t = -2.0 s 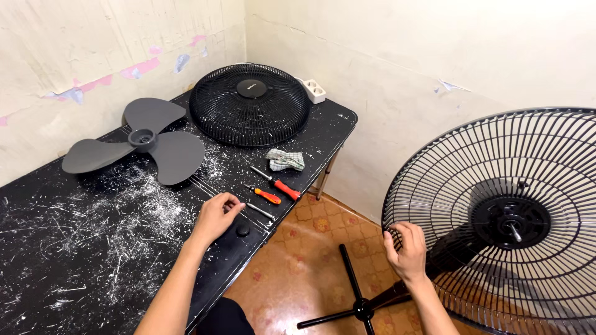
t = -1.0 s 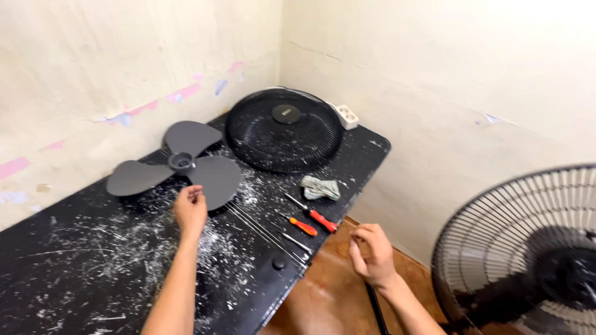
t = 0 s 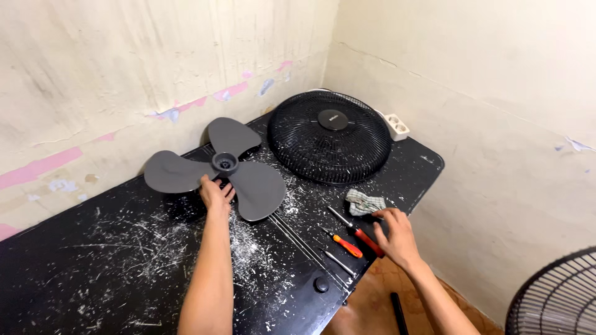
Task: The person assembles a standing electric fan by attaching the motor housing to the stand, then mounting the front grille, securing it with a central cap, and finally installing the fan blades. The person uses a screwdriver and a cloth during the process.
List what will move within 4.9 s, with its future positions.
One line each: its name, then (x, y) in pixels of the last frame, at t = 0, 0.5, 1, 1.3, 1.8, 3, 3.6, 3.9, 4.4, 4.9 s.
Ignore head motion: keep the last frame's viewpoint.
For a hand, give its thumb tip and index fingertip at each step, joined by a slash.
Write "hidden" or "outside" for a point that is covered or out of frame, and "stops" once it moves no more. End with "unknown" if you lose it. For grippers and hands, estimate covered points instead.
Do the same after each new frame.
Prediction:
gray three-blade fan propeller: (224, 164) (245, 173) (309, 203) (359, 210) (463, 269) outside outside outside outside outside
crumpled checkered cloth: (365, 203) (362, 203) (387, 189) (443, 225) outside outside outside outside outside outside
left hand: (204, 175)/(212, 179) (227, 199)/(243, 184) (309, 216)/(313, 205) (348, 223)/(351, 208) (439, 275)/(443, 258) outside outside outside outside outside
right hand: (377, 225)/(376, 215) (366, 216)/(365, 193) (390, 200)/(394, 188) (446, 230)/(451, 216) outside outside outside outside outside outside

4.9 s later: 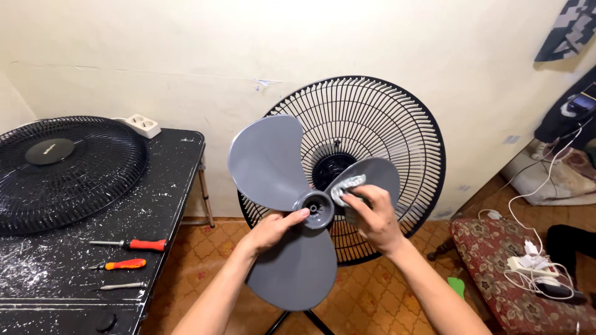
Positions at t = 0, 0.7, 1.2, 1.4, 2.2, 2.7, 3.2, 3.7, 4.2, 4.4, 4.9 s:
gray three-blade fan propeller: (315, 209) (330, 225) (340, 224) (332, 213) (330, 200) (323, 189) (325, 176) (335, 177) (325, 183) (328, 181) (327, 173)
crumpled checkered cloth: (346, 189) (351, 195) (374, 185) (402, 177) (361, 189) (369, 184) (346, 211) (350, 214) (370, 215) (342, 215) (343, 222)
left hand: (305, 211)/(312, 214) (325, 225)/(329, 227) (335, 227)/(338, 218) (324, 219)/(324, 192) (322, 208)/(322, 184) (313, 199)/(322, 197) (323, 191)/(340, 187) (333, 192)/(353, 196) (321, 198)/(338, 194) (323, 193)/(341, 192) (323, 187)/(333, 177)
right hand: (354, 209)/(346, 195) (354, 211)/(350, 202) (373, 194)/(373, 182) (398, 187)/(406, 166) (360, 208)/(357, 190) (372, 199)/(364, 181) (342, 223)/(348, 203) (344, 222)/(353, 202) (361, 229)/(361, 214) (339, 234)/(337, 220) (337, 238)/(338, 224)

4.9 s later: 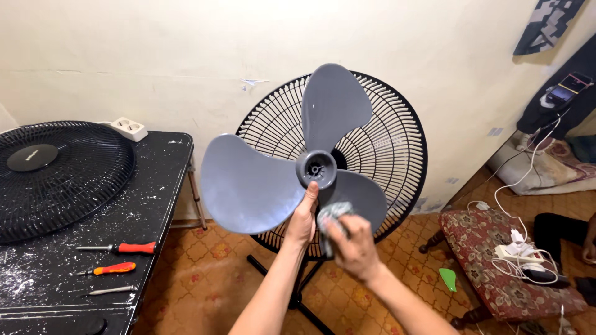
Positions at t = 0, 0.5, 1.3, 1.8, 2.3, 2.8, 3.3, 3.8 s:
gray three-blade fan propeller: (316, 170) (327, 189) (319, 233) (323, 249) (321, 252) (313, 244) (306, 240) (308, 234)
crumpled checkered cloth: (332, 218) (352, 210) (363, 163) (327, 176) (313, 189) (307, 206) (319, 205) (323, 193)
left hand: (311, 185)/(322, 175) (315, 199)/(330, 199) (316, 232)/(309, 226) (323, 246)/(320, 238) (321, 246)/(321, 235) (309, 238)/(307, 226) (304, 237)/(309, 211) (305, 232)/(309, 219)
right hand: (327, 235)/(327, 221) (345, 226)/(342, 216) (356, 178)/(356, 158) (331, 197)/(325, 180) (322, 205)/(313, 194) (323, 224)/(303, 216) (325, 220)/(315, 210) (331, 208)/(322, 199)

